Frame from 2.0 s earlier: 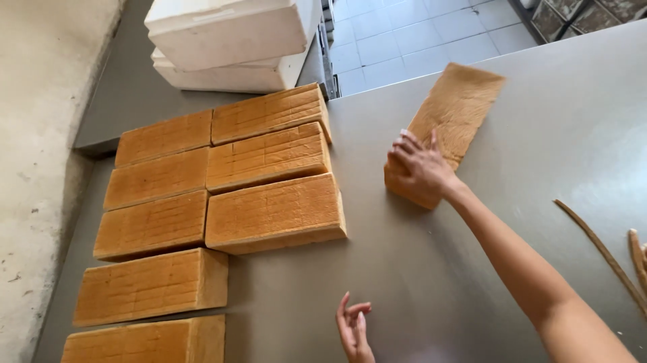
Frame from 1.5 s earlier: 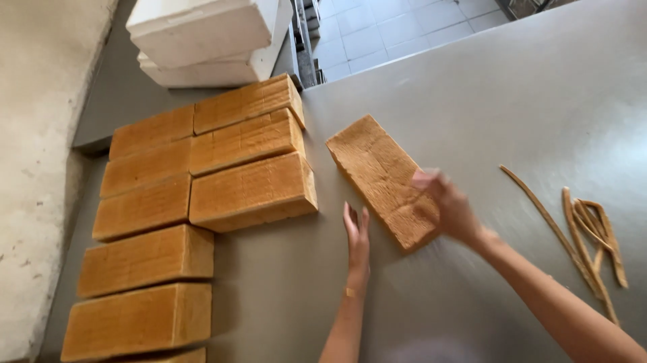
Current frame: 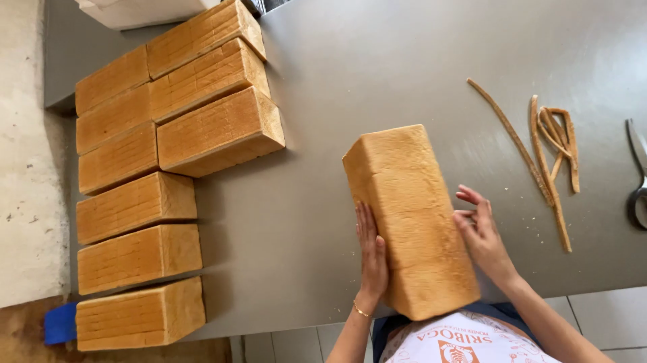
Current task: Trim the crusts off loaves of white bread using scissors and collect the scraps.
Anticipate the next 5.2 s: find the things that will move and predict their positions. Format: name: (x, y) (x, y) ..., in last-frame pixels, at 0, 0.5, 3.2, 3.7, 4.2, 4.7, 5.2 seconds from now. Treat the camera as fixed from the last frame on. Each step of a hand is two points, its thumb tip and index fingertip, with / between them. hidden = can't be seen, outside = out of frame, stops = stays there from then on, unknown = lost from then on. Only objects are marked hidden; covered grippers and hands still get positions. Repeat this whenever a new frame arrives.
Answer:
loaf of white bread: (409, 222) (422, 212) (502, 195) (502, 195) (502, 195) (515, 206) (518, 208)
left hand: (379, 235)/(368, 203) (412, 223)/(385, 200) (456, 56)/(461, 42) (364, 219)/(360, 205) (431, 205)/(411, 189) (505, 203)/(452, 181) (502, 110)/(520, 70)
right hand: (454, 218)/(460, 186) (455, 207)/(452, 179) outside (413, 84)/(399, 60) (496, 113)/(468, 102) (577, 211)/(564, 193) outside

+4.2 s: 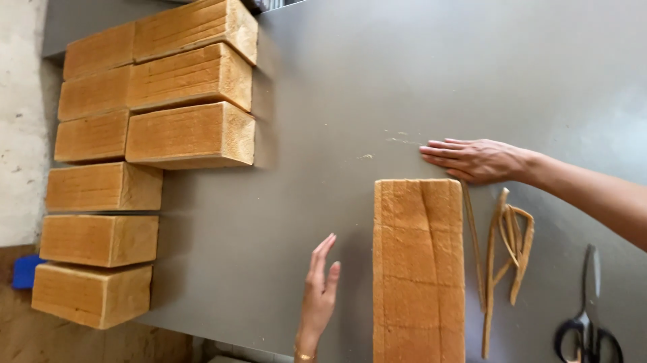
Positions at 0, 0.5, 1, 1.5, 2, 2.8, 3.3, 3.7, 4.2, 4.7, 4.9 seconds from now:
loaf of white bread: (419, 274) (423, 280) (429, 282) (415, 278) (404, 287) (404, 287) (407, 291) stops
black-handled scissors: (588, 318) (588, 318) (588, 318) (593, 312) outside outside outside outside outside outside outside
left hand: (337, 263)/(332, 237) (399, 282)/(366, 243) (431, 185)/(439, 162) (412, 195)/(402, 182) (398, 202)/(382, 196) (400, 195)/(379, 205) (401, 196)/(380, 204) (398, 196)/(382, 199) (397, 197)/(382, 198) (397, 198)/(382, 201) (396, 198)/(380, 204)
right hand: (447, 173)/(424, 155) (490, 294)/(483, 273) (547, 356)/(552, 356) (578, 346)/(600, 356) outside outside outside outside outside outside outside

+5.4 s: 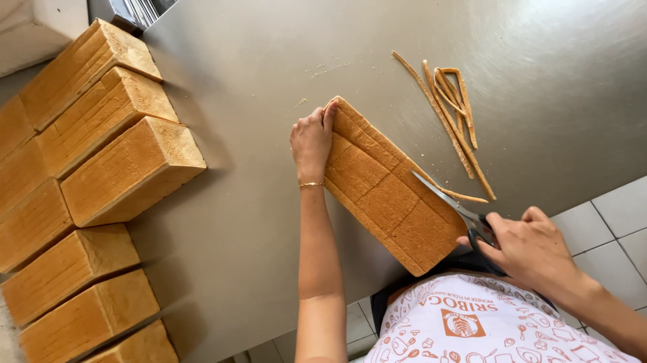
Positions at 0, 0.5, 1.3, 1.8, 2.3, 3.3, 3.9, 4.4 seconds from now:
black-handled scissors: (463, 212) (449, 200) (443, 190) (437, 185) (429, 179) (420, 169) (412, 163) (406, 158)
right hand: (463, 248)/(497, 243) (447, 237)/(483, 228) (438, 221)/(472, 211) (432, 209)/(467, 205) (428, 204)/(461, 199) (427, 194)/(446, 187) (418, 190)/(438, 183) (412, 185)/(434, 176)

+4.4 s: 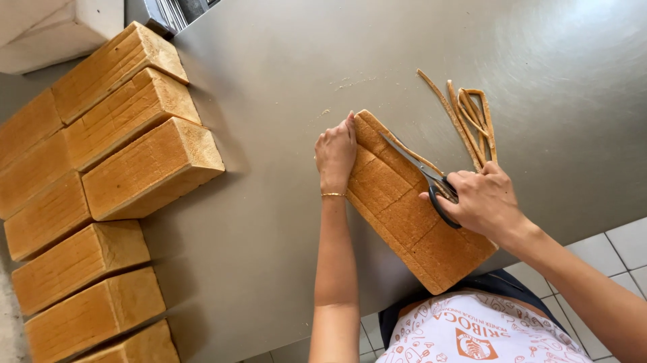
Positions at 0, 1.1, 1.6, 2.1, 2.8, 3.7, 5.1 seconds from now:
loaf of white bread: (414, 205) (414, 206) (413, 207) (411, 208) (414, 208) (401, 221) (407, 196)
black-handled scissors: (428, 174) (412, 162) (408, 159) (401, 153) (389, 140) (455, 176) (443, 147)
thin strip of bread crust: hidden hidden hidden hidden hidden (408, 146) (441, 113)
left hand: (351, 115)/(353, 142) (349, 119)/(353, 138) (350, 120)/(352, 142) (346, 122)/(350, 145) (347, 121)/(349, 146) (327, 154)/(328, 148) (356, 277)/(347, 254)
right hand: (433, 201)/(455, 194) (414, 189)/(440, 182) (412, 183)/(432, 176) (404, 178)/(428, 169) (391, 163)/(417, 154) (460, 185)/(472, 202) (436, 173)/(427, 158)

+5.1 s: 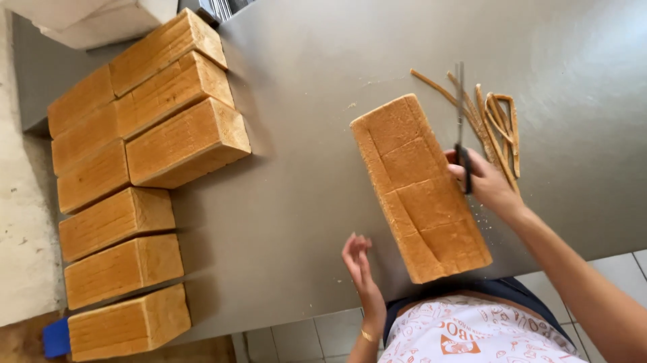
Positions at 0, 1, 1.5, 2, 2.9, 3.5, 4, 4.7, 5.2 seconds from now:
black-handled scissors: (461, 143) (500, 280) (498, 281) (501, 284) (498, 272) (498, 268) (493, 259) (487, 245) (484, 235)
left hand: (361, 257)/(355, 236) (470, 199)/(465, 169) (467, 184)/(466, 147) (465, 181)/(463, 144) (461, 175)/(451, 138) (457, 173)/(451, 137) (448, 167)/(433, 134) stops
right hand: (451, 167)/(445, 154) (493, 320)/(526, 316) (487, 319)/(532, 311) (502, 321)/(533, 321) (491, 303)/(526, 313) (488, 294)/(524, 308) (484, 284)/(519, 296) (478, 268)/(512, 281) (477, 261)/(514, 272)

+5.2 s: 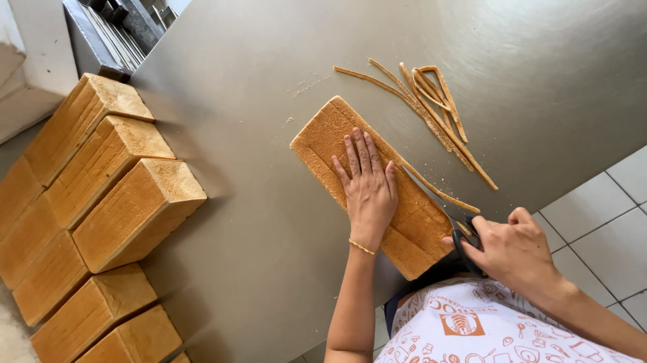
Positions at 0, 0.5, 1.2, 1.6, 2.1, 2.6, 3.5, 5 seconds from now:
black-handled scissors: (448, 215) (440, 204) (433, 196) (428, 190) (420, 179) (415, 173) (404, 161) (381, 144)
left hand: (392, 163)/(365, 134) (392, 164)/(365, 135) (393, 164)/(366, 135) (392, 164)/(365, 135) (389, 164)/(364, 136) (392, 164)/(365, 136) (390, 164)/(364, 136) (372, 172)/(363, 139)
right hand: (449, 243)/(486, 242) (434, 235)/(469, 225) (430, 220)/(464, 218) (425, 214)/(461, 212) (426, 205)/(450, 197) (422, 201)/(447, 191) (408, 185)/(434, 179) (387, 165)/(412, 161)

